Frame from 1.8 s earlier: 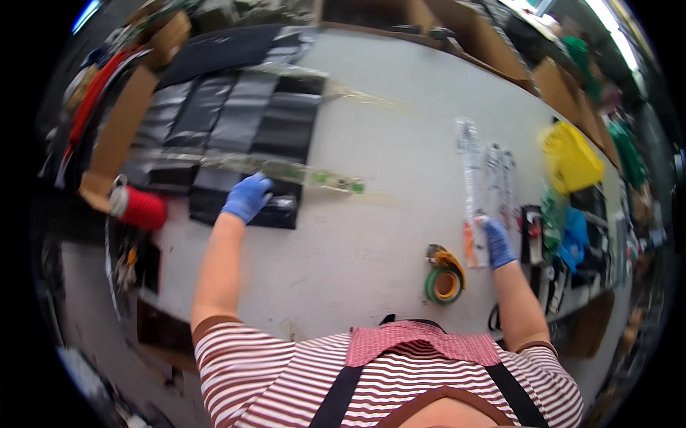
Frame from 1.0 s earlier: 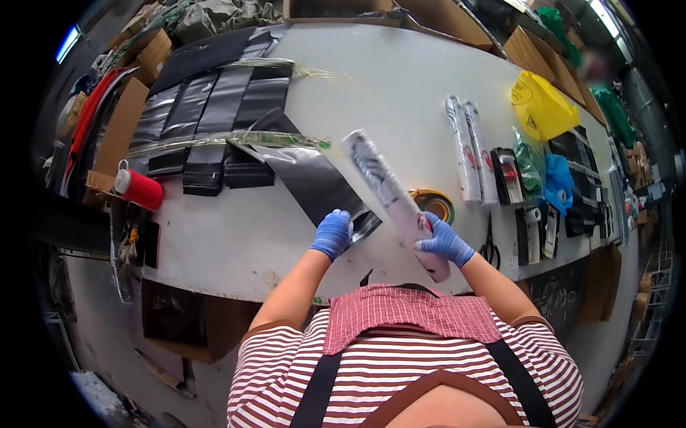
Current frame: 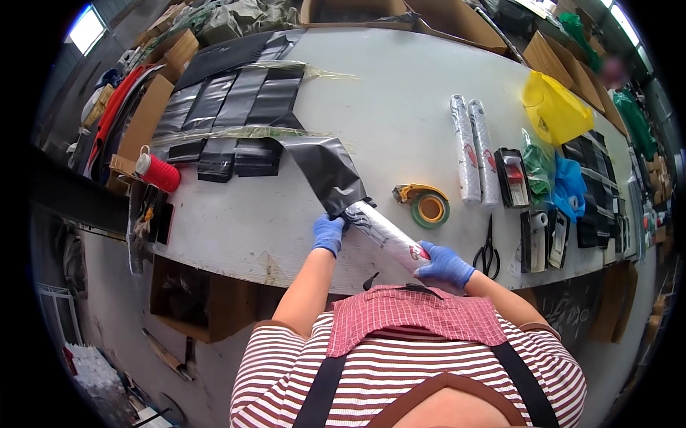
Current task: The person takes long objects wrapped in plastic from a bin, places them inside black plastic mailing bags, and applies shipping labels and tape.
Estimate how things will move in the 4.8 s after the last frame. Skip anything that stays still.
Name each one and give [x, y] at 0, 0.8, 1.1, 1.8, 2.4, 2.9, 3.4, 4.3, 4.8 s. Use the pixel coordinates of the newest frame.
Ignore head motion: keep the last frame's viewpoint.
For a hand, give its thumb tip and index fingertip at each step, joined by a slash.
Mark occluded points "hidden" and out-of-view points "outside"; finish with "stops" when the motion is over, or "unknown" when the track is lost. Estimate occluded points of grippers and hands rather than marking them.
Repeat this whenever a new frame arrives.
plastic-wrapped white printed roll: [384, 233] [378, 253] hidden hidden hidden hidden hidden hidden hidden
black plastic mailing bag: [324, 169] [358, 182] [367, 200] [348, 184] [339, 179] [336, 181] [339, 184] [348, 189] [371, 188]
small white card: hidden hidden hidden hidden hidden hidden hidden [532, 204] [393, 268]
small green packet: hidden hidden hidden hidden hidden hidden hidden [528, 194] [392, 279]
left hand: [344, 216]/[334, 210] [360, 251]/[361, 248] [361, 271]/[361, 270] [339, 246]/[332, 243] [329, 241]/[323, 243] [324, 243]/[321, 248] [330, 244]/[324, 253] [331, 252]/[326, 255] [358, 249]/[358, 241]
right hand: [415, 272]/[416, 249] [390, 245]/[386, 246] [389, 270]/[385, 272] [493, 247]/[489, 243] [558, 218]/[559, 216] [509, 196]/[507, 196] [529, 191]/[529, 189] [534, 206]/[530, 204] [403, 269]/[400, 270]

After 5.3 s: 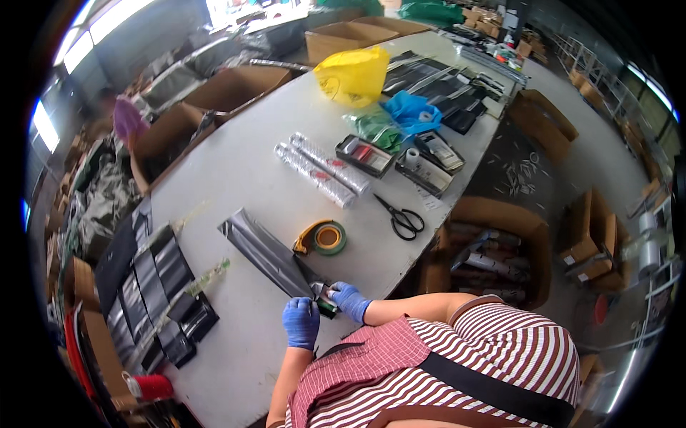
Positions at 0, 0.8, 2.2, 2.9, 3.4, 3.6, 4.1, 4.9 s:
left hand: [313, 302]/[309, 301] [325, 293]/[320, 292] [311, 312]/[315, 310] [315, 294]/[308, 284] [314, 299]/[307, 289] [311, 311]/[309, 292] [309, 303]/[312, 310] [317, 304]/[285, 293]
right hand: [326, 289]/[327, 289] [324, 283]/[324, 284] [327, 320]/[321, 316] [367, 283]/[356, 278] [335, 287]/[331, 285] [327, 278]/[328, 276] [325, 278]/[329, 274] [399, 209]/[397, 208]

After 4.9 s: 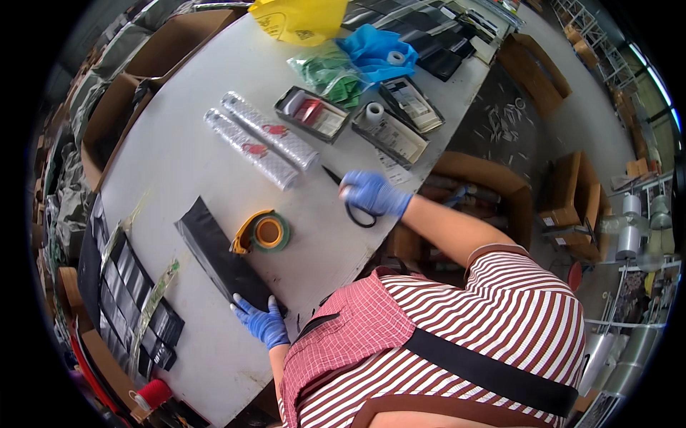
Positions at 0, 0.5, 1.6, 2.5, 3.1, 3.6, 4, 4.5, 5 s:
black plastic mailing bag: [223, 260] [214, 274] [219, 279] stops
white shipping label: [397, 137] [389, 140] [320, 213] [256, 267] [251, 276] [282, 266] [232, 287] [221, 273] [219, 274]
white label backing paper: hidden hidden hidden hidden hidden hidden [323, 245] [429, 237] hidden
left hand: [269, 300]/[234, 296] [256, 307]/[226, 308] [319, 226]/[316, 223] [282, 282]/[273, 273] [277, 287]/[267, 279] [292, 289]/[294, 283] [221, 304]/[219, 300] [224, 296]/[219, 287] [259, 289]/[245, 275]
right hand: [345, 193]/[344, 190] [396, 148]/[395, 147] [340, 225]/[334, 213] [313, 260]/[312, 269] [305, 273]/[306, 278] [301, 287]/[298, 284] [350, 230]/[353, 227] [431, 247]/[440, 244] [271, 215]/[260, 203]

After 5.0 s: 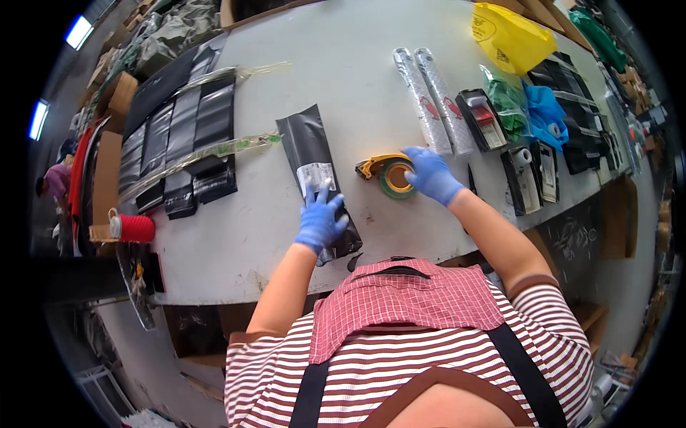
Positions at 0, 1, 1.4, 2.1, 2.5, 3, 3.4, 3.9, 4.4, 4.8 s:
black plastic mailing bag: [317, 180] [307, 185] [307, 185] [286, 171] [282, 172] [267, 171] [270, 163] hidden hidden hidden
white shipping label: [316, 178] [307, 183] [307, 183] [307, 183] [307, 183] [307, 183] [265, 166] hidden hidden hidden
yellow tape dispenser with green tape: [392, 174] [383, 251] [358, 252] [324, 243] [348, 239] [356, 202] [358, 187] [358, 187] [348, 188] [356, 156]
left hand: [340, 217]/[335, 196] [328, 248]/[336, 253] [265, 252]/[251, 250] [275, 241]/[270, 228] [292, 241]/[269, 225] [255, 241]/[260, 245] [285, 220]/[253, 209] outside [348, 224]/[346, 204] [351, 178]/[346, 168]
right hand: [408, 167]/[406, 151] [400, 263]/[395, 228] [378, 262]/[374, 233] [350, 253]/[329, 223] [368, 249]/[352, 223] [358, 191]/[354, 183] [399, 183]/[402, 163] [411, 222]/[414, 202] [403, 218]/[408, 200] [413, 226]/[412, 217]

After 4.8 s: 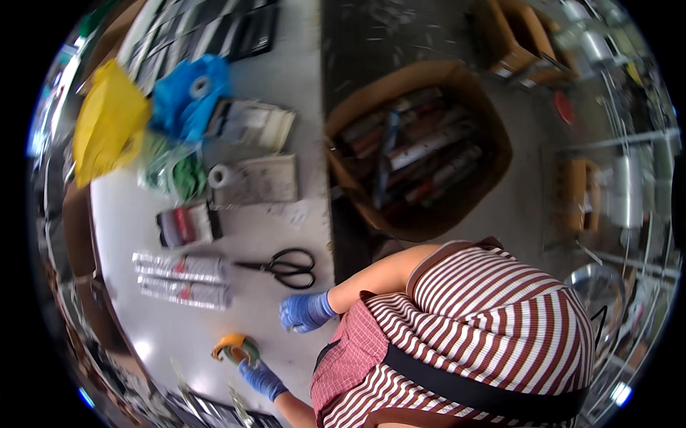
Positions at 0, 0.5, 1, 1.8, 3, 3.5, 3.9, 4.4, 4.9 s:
long plastic-wrapped roll with animal prints: [431, 147] [431, 147] [439, 147] [445, 143] outside outside outside outside [219, 370]
left hand: [256, 358]/[247, 359] [349, 256]/[349, 241] [351, 270]/[359, 256] [350, 248]/[348, 233] unknown
right hand: [296, 332]/[288, 328] [403, 195]/[407, 196] [401, 177]/[400, 172] [471, 222]/[455, 194] [193, 367]/[175, 344] [162, 351]/[169, 365] outside [286, 427]/[257, 406] [260, 370]/[228, 358]

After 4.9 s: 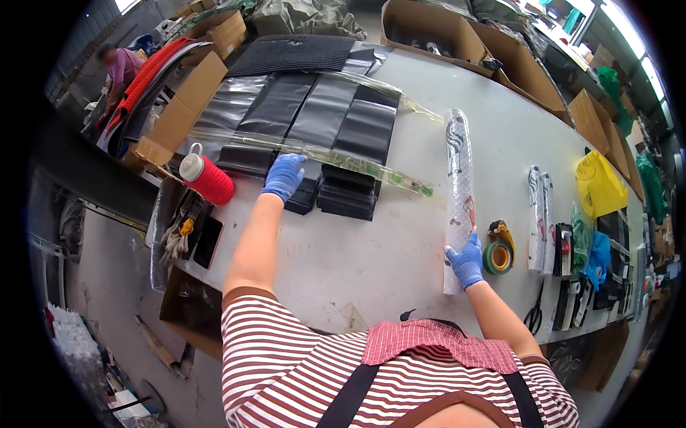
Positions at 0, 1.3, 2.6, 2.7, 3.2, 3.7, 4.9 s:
long plastic-wrapped roll with animal prints: [460, 198] [466, 245] [459, 322] [459, 324] [476, 331] [479, 321] [455, 279]
long black plastic mailing bag: [316, 126] outside [458, 195] [459, 196] [488, 199] [467, 193] [485, 152]
right hand: [447, 249]/[476, 226] [461, 272]/[485, 246] [469, 367]/[484, 337] [472, 369]/[486, 338] [479, 363]/[491, 328] [480, 355]/[494, 321] [471, 213]/[470, 212]

